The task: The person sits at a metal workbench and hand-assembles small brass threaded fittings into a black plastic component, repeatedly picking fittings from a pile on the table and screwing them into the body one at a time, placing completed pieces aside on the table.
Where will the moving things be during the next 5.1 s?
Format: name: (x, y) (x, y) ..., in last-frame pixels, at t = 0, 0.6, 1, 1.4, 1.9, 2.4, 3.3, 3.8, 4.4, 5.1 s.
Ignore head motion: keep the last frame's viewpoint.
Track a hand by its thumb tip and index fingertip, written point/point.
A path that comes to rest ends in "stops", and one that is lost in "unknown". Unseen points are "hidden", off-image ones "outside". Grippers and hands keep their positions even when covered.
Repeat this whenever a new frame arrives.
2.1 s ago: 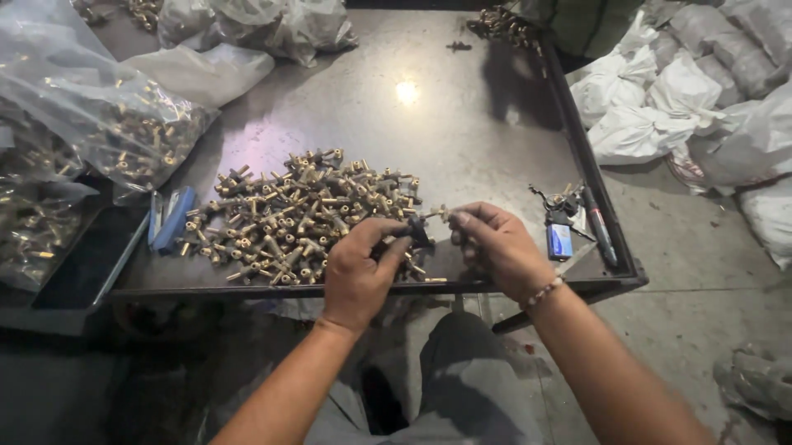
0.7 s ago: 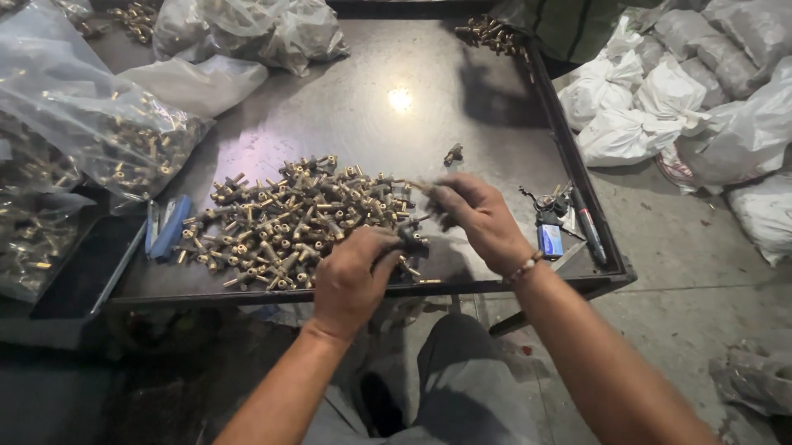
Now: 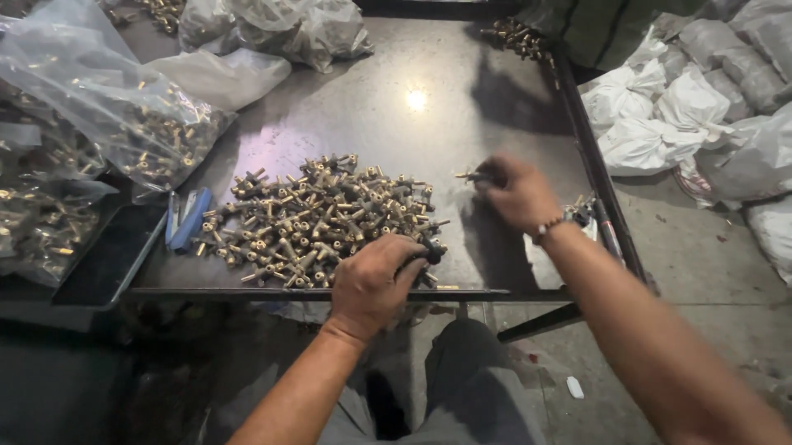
black round plastic tool: (432, 252) (430, 252) (433, 257) (440, 247) (428, 250) (422, 248) (429, 248) (448, 302) (449, 348) (366, 211)
brass valve fitting: (476, 177) (450, 252) (450, 259) (455, 252) (468, 226) (458, 208) (440, 178) stops
brass valve fitting: hidden hidden (503, 116) (503, 116) (503, 116) (488, 105) (457, 249) (471, 323) (469, 364) hidden
left hand: (421, 260)/(417, 248) (419, 260)/(419, 246) (423, 260)/(424, 245) (428, 255)/(430, 236) (414, 255)/(416, 243) (408, 257)/(411, 248) (417, 257)/(416, 240) (432, 310)/(437, 289) (426, 354)/(436, 331) (358, 219)/(351, 209)
right hand: (483, 190)/(480, 179) (461, 260)/(454, 250) (454, 271)/(449, 258) (459, 255)/(454, 246) (467, 227)/(463, 223) (485, 119)/(498, 98) (467, 252)/(463, 243) (472, 314)/(464, 297) (470, 336)/(460, 323) (457, 229)/(472, 188)

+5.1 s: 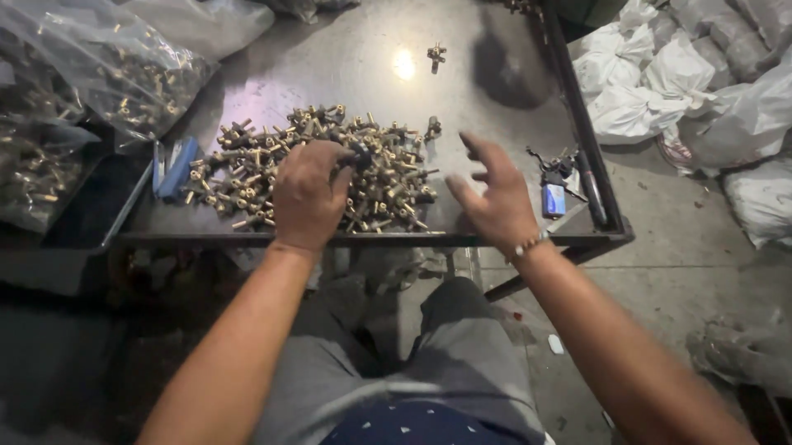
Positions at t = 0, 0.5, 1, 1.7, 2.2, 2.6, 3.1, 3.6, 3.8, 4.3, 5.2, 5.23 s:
black round plastic tool: (358, 157) (356, 155) (354, 160) (354, 148) (349, 177) (351, 186) (374, 155) (404, 219) (417, 234) (425, 250) (371, 186) (372, 187)
brass valve fitting: hidden hidden hidden (448, 58) (461, 55) (449, 114) (429, 155) (436, 225) (443, 236) (444, 254) hidden hidden
left hand: (350, 165)/(343, 154) (352, 168)/(344, 155) (350, 170)/(341, 157) (348, 162)/(340, 146) (336, 195)/(326, 177) (344, 206)/(335, 191) (360, 170)/(352, 149) (388, 230)/(388, 210) (401, 249)/(402, 225) (407, 257)/(414, 243) (360, 201)/(356, 183) (361, 203)/(357, 185)
right hand: (448, 176)/(463, 135) (451, 182)/(462, 162) (450, 186)/(458, 170) (452, 184)/(459, 165) (450, 74)/(467, 61) (453, 123)/(459, 124) (452, 166)/(449, 155) (452, 233)/(448, 220) (456, 244)/(452, 230) (451, 264)/(449, 247) (429, 87)/(452, 73) (432, 90)/(451, 75)

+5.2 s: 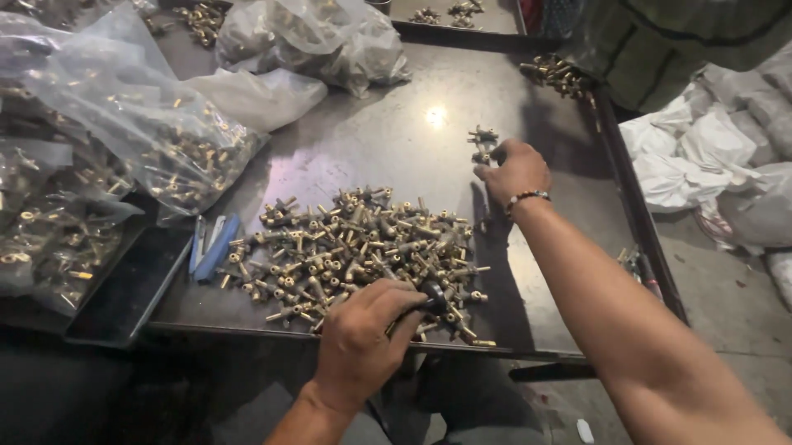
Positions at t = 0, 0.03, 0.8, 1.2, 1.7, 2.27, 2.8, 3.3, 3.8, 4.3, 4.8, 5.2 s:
black round plastic tool: (433, 298) (433, 298) (418, 335) (446, 306) (453, 350) (457, 330) (436, 273) (425, 276) (428, 275) (486, 308) (492, 338) (479, 323)
brass valve fitting: (485, 156) (486, 156) (479, 187) (471, 304) (476, 360) (488, 320) hidden hidden hidden hidden hidden hidden
brass valve fitting: hidden hidden hidden hidden (516, 114) (516, 114) (516, 114) (493, 113) (542, 230) (517, 304) (517, 349) (495, 317)
left hand: (419, 313)/(417, 295) (419, 314)/(418, 296) (404, 349)/(402, 329) (426, 320)/(425, 297) (437, 359)/(442, 335) (442, 347)/(449, 331) (423, 289)/(423, 272) (409, 296)/(412, 278) (413, 291)/(414, 274) (467, 312)/(467, 295) (473, 345)/(478, 326) (455, 335)/(464, 321)
right hand: (477, 166)/(501, 153) (480, 168)/(500, 154) (472, 193)/(488, 183) (494, 300)/(475, 290) (492, 355)/(476, 334) (497, 314)/(491, 336) (494, 146)/(507, 122) (487, 116)/(501, 105) (526, 235)/(545, 224) (530, 309)/(522, 292) (521, 357)/(522, 342) (504, 307)/(494, 298)

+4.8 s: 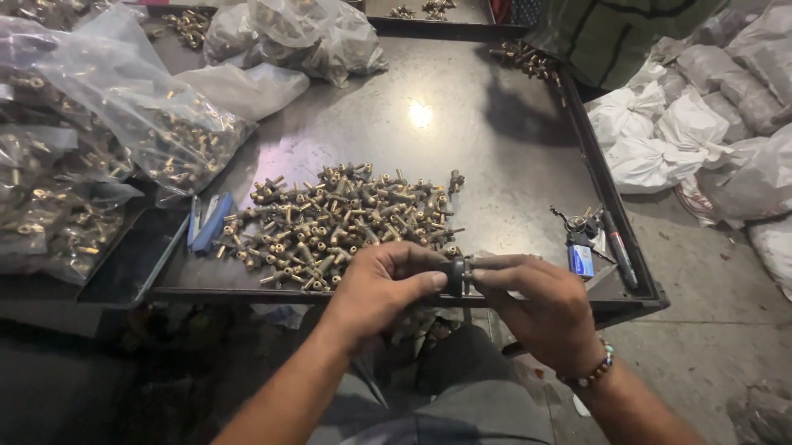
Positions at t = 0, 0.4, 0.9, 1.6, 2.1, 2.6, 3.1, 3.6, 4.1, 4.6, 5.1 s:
black round plastic tool: (454, 276) (438, 256) (393, 249) (438, 267) (439, 293) (442, 297) (434, 292) (428, 270) (343, 225) (377, 244) (424, 247)
brass valve fitting: hidden hidden (477, 253) (460, 269) (457, 291) (462, 302) (450, 290) (451, 276) (401, 211) hidden hidden
brass valve fitting: (471, 276) (458, 259) hidden hidden hidden hidden hidden hidden hidden hidden hidden
brass valve fitting: hidden hidden hidden hidden hidden (467, 149) (467, 149) (467, 149) (467, 149) (471, 161) (451, 254)
left hand: (437, 283)/(442, 267) (417, 269)/(424, 254) (381, 259)/(377, 243) (422, 279)/(427, 257) (421, 302)/(424, 280) (414, 315)/(434, 292) (418, 294)/(426, 284) (407, 281)/(412, 263) (337, 243)/(331, 226) (367, 258)/(364, 240) (410, 255)/(410, 235)
right hand: (479, 287)/(478, 273) (466, 251)/(459, 247) (468, 261)/(488, 239) (464, 284)/(458, 268) (461, 302)/(457, 288) (464, 306)/(453, 306) (455, 305)/(452, 284) (455, 271)/(446, 276) (414, 216)/(413, 201) (474, 161)/(477, 155) (466, 259)/(459, 253)

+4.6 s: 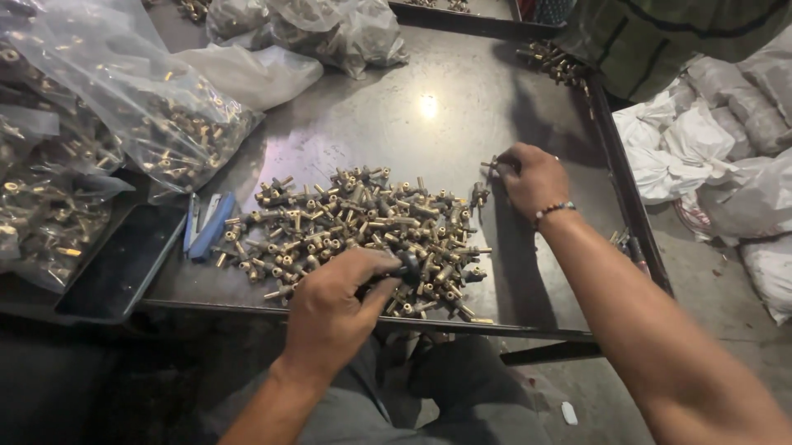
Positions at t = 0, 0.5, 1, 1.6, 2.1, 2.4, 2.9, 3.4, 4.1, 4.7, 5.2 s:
black round plastic tool: (407, 266) (466, 279) (477, 320) (481, 317) (408, 289) (409, 295) (449, 286) (458, 315) (461, 323) (398, 284) (398, 304)
brass valve fitting: (497, 167) (486, 281) (492, 319) (495, 310) hidden hidden hidden hidden hidden hidden hidden
brass valve fitting: hidden hidden (486, 158) (486, 158) (486, 158) (478, 152) (485, 274) (485, 314) (481, 324) hidden hidden
left hand: (395, 280)/(392, 261) (450, 287)/(452, 265) (457, 325)/(464, 303) (456, 328)/(465, 309) (391, 303)/(392, 279) (394, 310)/(398, 287) (432, 298)/(431, 274) (437, 324)/(438, 300) (442, 337)/(448, 314) (385, 299)/(385, 277) (381, 317)/(382, 294)
right hand: (501, 167)/(504, 160) (503, 287)/(494, 278) (502, 324)/(494, 310) (507, 296)/(494, 300) (469, 149)/(485, 131) (470, 158)/(486, 150) (502, 270)/(496, 259) (501, 311)/(494, 298) (484, 331)/(479, 313) (465, 166)/(456, 151) (485, 180)/(468, 168)

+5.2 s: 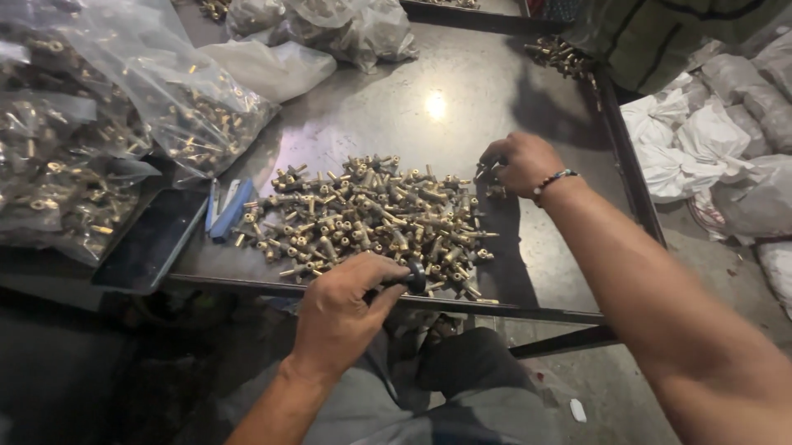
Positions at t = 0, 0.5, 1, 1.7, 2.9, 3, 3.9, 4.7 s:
black round plastic tool: (415, 278) (429, 284) (454, 252) (465, 282) (425, 260) (422, 266) (450, 285) (496, 273)
brass valve fitting: (486, 169) (460, 192) (478, 257) (487, 286) hidden hidden hidden hidden
brass valve fitting: hidden hidden hidden (507, 119) (507, 119) (505, 117) (498, 177) (510, 277)
left hand: (398, 290)/(400, 268) (412, 297)/(414, 274) (439, 265)/(438, 243) (451, 290)/(455, 270) (410, 276)/(410, 255) (406, 277)/(406, 258) (434, 298)/(435, 280) (475, 284)/(483, 264)
right hand: (499, 174)/(483, 162) (462, 191)/(467, 184) (483, 269)/(472, 255) (481, 298)/(475, 276) (499, 131)/(511, 107) (502, 129)/(512, 107) (501, 184)/(506, 177) (529, 270)/(506, 280)

